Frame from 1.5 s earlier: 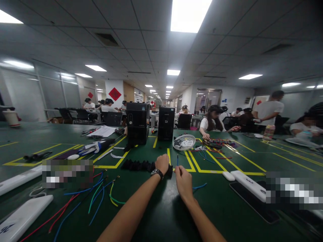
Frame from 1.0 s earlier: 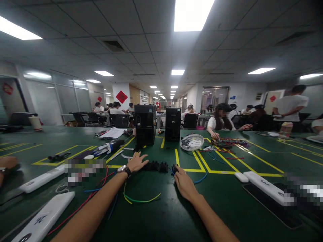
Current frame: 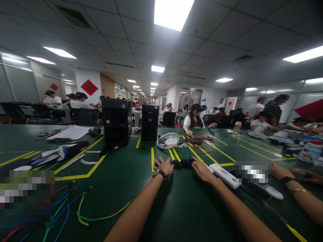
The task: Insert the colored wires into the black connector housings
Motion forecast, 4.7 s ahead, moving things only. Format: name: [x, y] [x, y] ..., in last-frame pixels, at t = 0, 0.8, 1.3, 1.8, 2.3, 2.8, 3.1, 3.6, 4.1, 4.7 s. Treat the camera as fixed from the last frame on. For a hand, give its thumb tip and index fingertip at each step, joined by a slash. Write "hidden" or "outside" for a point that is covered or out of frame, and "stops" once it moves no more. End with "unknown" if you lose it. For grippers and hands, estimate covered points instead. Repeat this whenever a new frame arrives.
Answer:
thick blue wire: [188, 182] [202, 200] [202, 200] [202, 200] [202, 200] [202, 200] [202, 200] [202, 200] hidden hidden
bundle of colored wires: [63, 205] [48, 222] [66, 229] [65, 238] [123, 205] [156, 211] [149, 202] [162, 199] [231, 201] [227, 201]
left hand: [173, 165]/[170, 159] [63, 196]/[59, 185] [74, 206]/[85, 187] [33, 195]/[42, 187] [115, 160]/[113, 156] [175, 148]/[177, 145] [138, 159]/[142, 155] [102, 173]/[106, 168] [114, 185]/[118, 177] [115, 185]/[121, 177]
right hand: [192, 163]/[192, 168] [195, 177]/[199, 181] [84, 213]/[102, 204] [36, 225]/[73, 189] [112, 211]/[105, 189] [128, 212]/[125, 196] [132, 204]/[131, 197] [156, 202]/[151, 187] [209, 187]/[209, 183] [207, 201]/[201, 201]

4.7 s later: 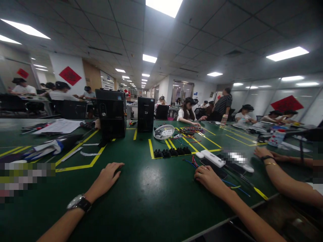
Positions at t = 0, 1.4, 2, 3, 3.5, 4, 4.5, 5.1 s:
black connector housing: hidden [140, 160] [129, 161] [132, 161] stops
thick blue wire: hidden [174, 178] [161, 188] stops
bundle of colored wires: [215, 175] [204, 170] stops
left hand: [121, 171]/[124, 164] [146, 164]/[140, 151] [134, 168]/[130, 155] [131, 171]/[134, 154] [133, 171]/[134, 154] [135, 168]/[135, 155] stops
right hand: [199, 176]/[194, 177] [156, 154]/[157, 155] [132, 168]/[132, 172] [134, 170]/[134, 175] unknown

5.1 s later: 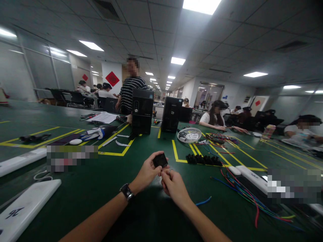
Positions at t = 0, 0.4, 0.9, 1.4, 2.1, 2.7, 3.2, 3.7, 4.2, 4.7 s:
black connector housing: [160, 161] [161, 161] [161, 162] [154, 166] [154, 167] [153, 163] [146, 152] [136, 148] stops
black connector housing: hidden hidden hidden hidden hidden [193, 159] [193, 159] [193, 159] [193, 159] [178, 160]
thick blue wire: [199, 204] [199, 202] [199, 199] [195, 199] [192, 204] [198, 198] [188, 196] [151, 198] [107, 201] [107, 201]
left hand: [164, 167]/[163, 153] [165, 166]/[162, 152] [163, 163]/[159, 150] [156, 156]/[158, 161] [154, 159]/[157, 160] [150, 155]/[154, 154] [150, 141]/[150, 145] [135, 144]/[135, 145] [181, 144]/[181, 143] [184, 168]/[178, 156]
right hand: [162, 171]/[161, 178] [162, 172]/[161, 181] [162, 171]/[162, 179] [157, 175]/[157, 183] [155, 175]/[154, 187] [162, 174]/[159, 183] [145, 179]/[143, 186] unknown

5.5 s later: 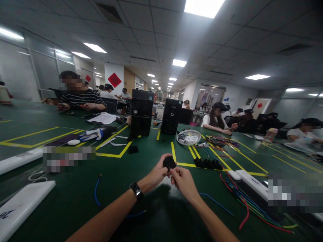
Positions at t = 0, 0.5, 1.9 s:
thin blue wire: [208, 197] [208, 196] [200, 195]
left hand: [168, 174]/[171, 156] [167, 172]/[171, 155] [168, 163]/[166, 152]

